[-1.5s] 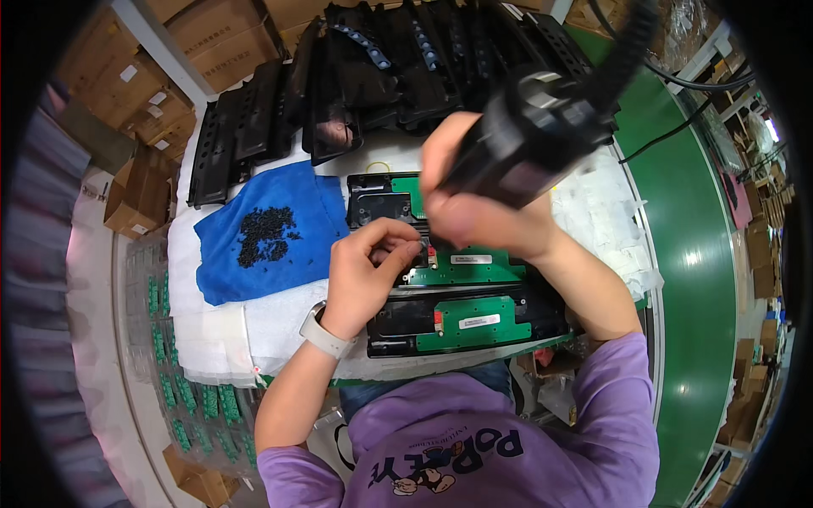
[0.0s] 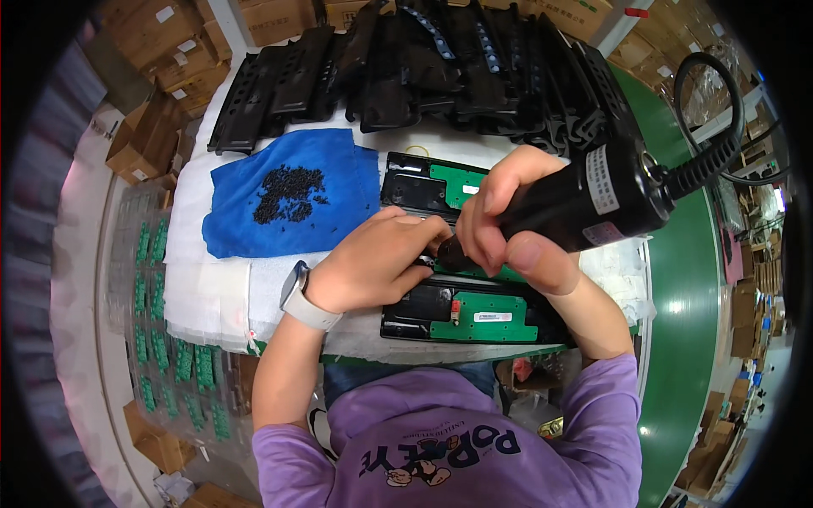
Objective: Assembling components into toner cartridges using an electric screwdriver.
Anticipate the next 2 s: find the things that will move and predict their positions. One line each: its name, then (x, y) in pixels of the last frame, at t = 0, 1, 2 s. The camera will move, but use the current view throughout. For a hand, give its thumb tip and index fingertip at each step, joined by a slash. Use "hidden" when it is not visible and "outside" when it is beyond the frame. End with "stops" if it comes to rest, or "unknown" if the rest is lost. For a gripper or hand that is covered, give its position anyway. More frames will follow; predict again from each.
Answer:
black electric screwdriver: (572, 206) (533, 257) (678, 241)
left hand: (428, 265)/(441, 243) (431, 270)/(440, 246) (294, 160)/(289, 165)
right hand: (501, 248)/(488, 199) (442, 321)/(444, 268) (654, 314)/(638, 208)

